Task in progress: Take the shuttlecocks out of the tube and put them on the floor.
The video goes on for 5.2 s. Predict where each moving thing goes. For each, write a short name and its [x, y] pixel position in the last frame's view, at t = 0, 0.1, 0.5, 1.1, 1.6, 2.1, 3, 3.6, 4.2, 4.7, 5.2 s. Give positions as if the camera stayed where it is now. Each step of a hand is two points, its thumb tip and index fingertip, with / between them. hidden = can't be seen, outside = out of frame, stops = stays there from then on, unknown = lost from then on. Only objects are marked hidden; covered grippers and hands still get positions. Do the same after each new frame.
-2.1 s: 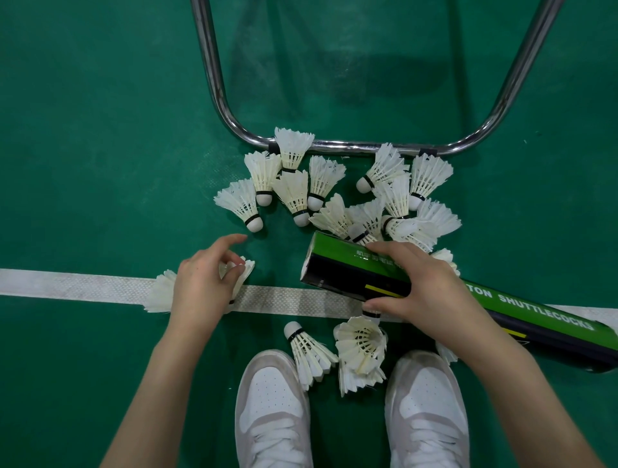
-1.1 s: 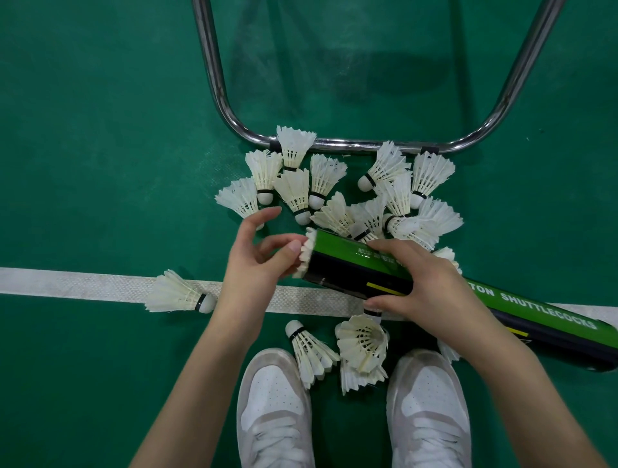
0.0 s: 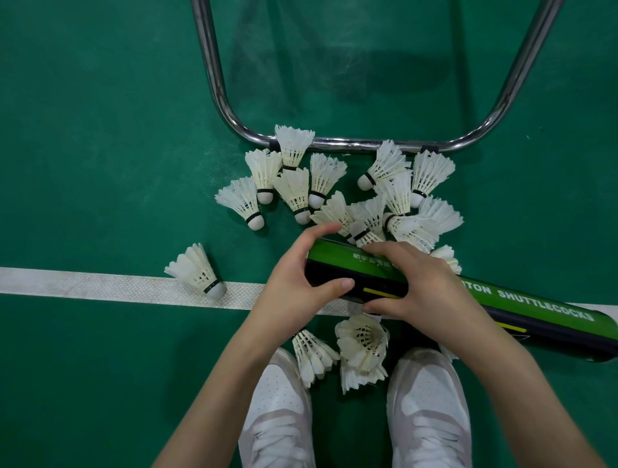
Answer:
white feather shuttlecock: [197, 271] [197, 271] [197, 271] [197, 271] [285, 282] [271, 281] [297, 246] [310, 236] hidden hidden hidden
left hand: [352, 281]/[346, 224] [352, 281]/[350, 227] [347, 280]/[346, 229] [276, 244]/[271, 210] [278, 275]/[294, 240] [276, 265]/[274, 238] [290, 236]/[276, 202] [315, 241]/[312, 220] [332, 266]/[320, 211] [336, 276]/[320, 212] [329, 275]/[327, 215]

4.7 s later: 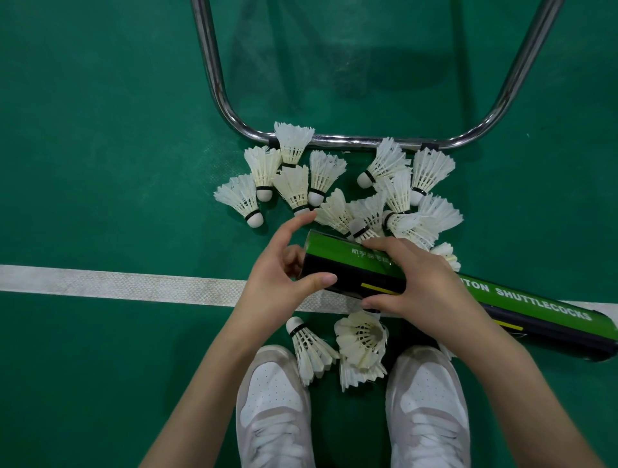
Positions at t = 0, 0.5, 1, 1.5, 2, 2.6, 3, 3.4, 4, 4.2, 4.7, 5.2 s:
white feather shuttlecock: [240, 199] [240, 199] [240, 199] [242, 198] [264, 225] [284, 229] [300, 233] hidden hidden hidden hidden hidden
left hand: [336, 274]/[319, 211] [328, 273]/[326, 214] [295, 241]/[277, 192] [242, 201]/[228, 159] [251, 218]/[240, 190] [275, 227]/[256, 191] [299, 238]/[300, 207] [338, 267]/[321, 202] [332, 263]/[319, 200] [330, 265]/[327, 208] [331, 261]/[321, 208] [308, 217]/[306, 187]
right hand: [356, 303]/[357, 243] [351, 306]/[352, 244] [349, 292]/[353, 231] [349, 291]/[352, 231] [348, 292]/[351, 231] [349, 292]/[353, 231] [350, 292]/[353, 231] [350, 295]/[353, 234] [349, 296]/[352, 236] [349, 297]/[352, 237] [349, 294]/[353, 235] [359, 295]/[364, 233]

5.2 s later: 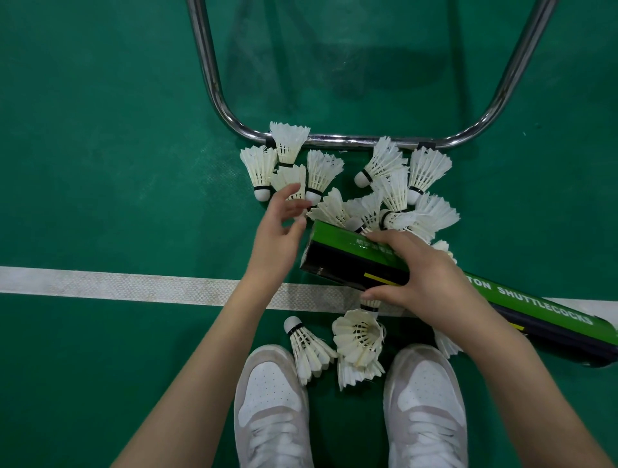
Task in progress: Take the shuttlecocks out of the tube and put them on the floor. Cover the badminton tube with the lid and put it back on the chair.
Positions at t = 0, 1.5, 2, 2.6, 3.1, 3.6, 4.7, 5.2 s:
black and green Hangyu shuttlecock tube: [460, 296] [459, 297] [459, 297] [457, 296] [455, 295] [450, 286] hidden hidden
white feather shuttlecock: [330, 209] [291, 225] hidden hidden hidden hidden hidden hidden
left hand: [305, 216]/[303, 186] [272, 222]/[257, 183] [334, 256]/[320, 214] [332, 263]/[322, 197] [341, 272]/[323, 190] [341, 263]/[328, 182] unknown

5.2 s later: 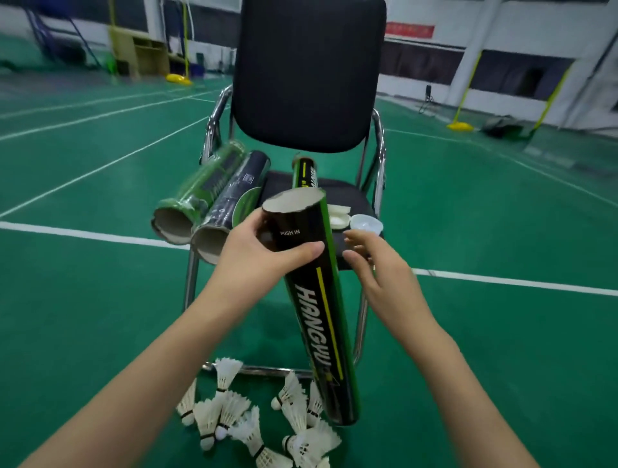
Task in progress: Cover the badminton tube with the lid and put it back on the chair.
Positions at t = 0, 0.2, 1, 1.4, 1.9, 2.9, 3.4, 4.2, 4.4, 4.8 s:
black and green Hangyu shuttlecock tube: [317, 299] [323, 291] [355, 324] [407, 377] [401, 419] [414, 443] [414, 447] stops
white plastic tube lid: [366, 225] [363, 224] [380, 222] [436, 257] [416, 334] [435, 365] [431, 367] [426, 372] stops
left hand: [324, 247]/[302, 215] [333, 230]/[313, 199] [377, 281]/[360, 238] [440, 330]/[417, 282] [435, 393]/[417, 339] [436, 362]/[442, 345] [442, 371]/[440, 355] [424, 367]/[435, 363] [424, 370]/[435, 363] [443, 389]/[435, 363]
right hand: [345, 251]/[342, 234] [359, 228]/[360, 220] [380, 229]/[381, 232] [441, 277]/[450, 281] [420, 358]/[424, 361] [434, 382]/[437, 349] [424, 384]/[432, 335] [422, 392]/[426, 344] [435, 389]/[431, 347] [438, 390]/[432, 352]

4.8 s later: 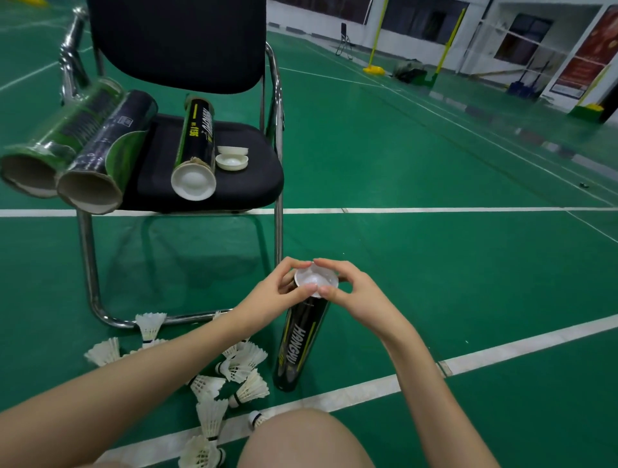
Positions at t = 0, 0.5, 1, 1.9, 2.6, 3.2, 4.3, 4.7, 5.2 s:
black and green Hangyu shuttlecock tube: [300, 331] [298, 333] [298, 332] [312, 279] [274, 143] [182, 151] [181, 160] [173, 157] [173, 157]
white plastic tube lid: [316, 281] [311, 282] [309, 281] [316, 254] [253, 174] [158, 185] [161, 199] [154, 193] [154, 193]
black and green shuttlecock tube with worn rim: [196, 146] [196, 146] [196, 146] [196, 146] [196, 146] [196, 146] [190, 139] [190, 137] [186, 135]
left hand: [316, 283]/[315, 267] [314, 290]/[309, 271] [310, 290]/[307, 271] [310, 271]/[311, 240] [252, 191]/[227, 132] [154, 192]/[122, 152] [140, 190]/[134, 173] [121, 212]/[109, 175] [125, 198]/[108, 172]
right hand: [316, 285]/[313, 260] [310, 284]/[306, 264] [319, 273]/[306, 261] [321, 260]/[321, 243] [248, 175]/[259, 129] [155, 189]/[148, 155] [158, 195]/[183, 155] [162, 193]/[186, 158] [161, 198]/[182, 157]

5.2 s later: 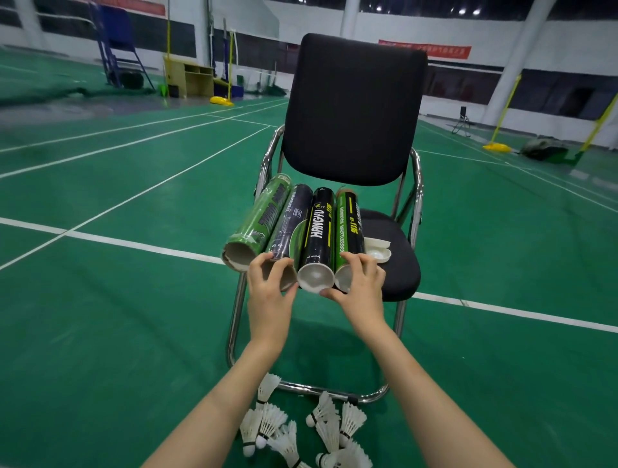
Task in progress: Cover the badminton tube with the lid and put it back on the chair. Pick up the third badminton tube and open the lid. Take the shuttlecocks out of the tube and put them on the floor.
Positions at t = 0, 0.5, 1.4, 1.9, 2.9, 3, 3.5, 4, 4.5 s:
white feather shuttlecock: hidden hidden hidden [291, 441] [291, 441] [291, 441] [286, 443] [284, 437] [282, 429]
green and dark gray shuttlecock tube: [290, 232] [288, 222] [444, 276] [431, 371] outside outside outside outside outside
black and green shuttlecock tube with worn rim: [349, 234] [345, 234] [358, 226] [358, 226] hidden hidden hidden hidden hidden
left hand: [296, 284]/[292, 263] [284, 273]/[275, 251] [365, 295]/[357, 257] [346, 360]/[347, 330] [308, 440]/[309, 419] [303, 446]/[305, 427] [279, 451]/[287, 426] [277, 445]/[280, 429] [273, 431]/[269, 416]
right hand: [320, 287]/[342, 253] [314, 286]/[338, 243] [393, 309]/[405, 240] [384, 397]/[391, 338] outside/[346, 438] outside/[346, 442] outside/[345, 443] outside/[343, 452] outside/[342, 453]

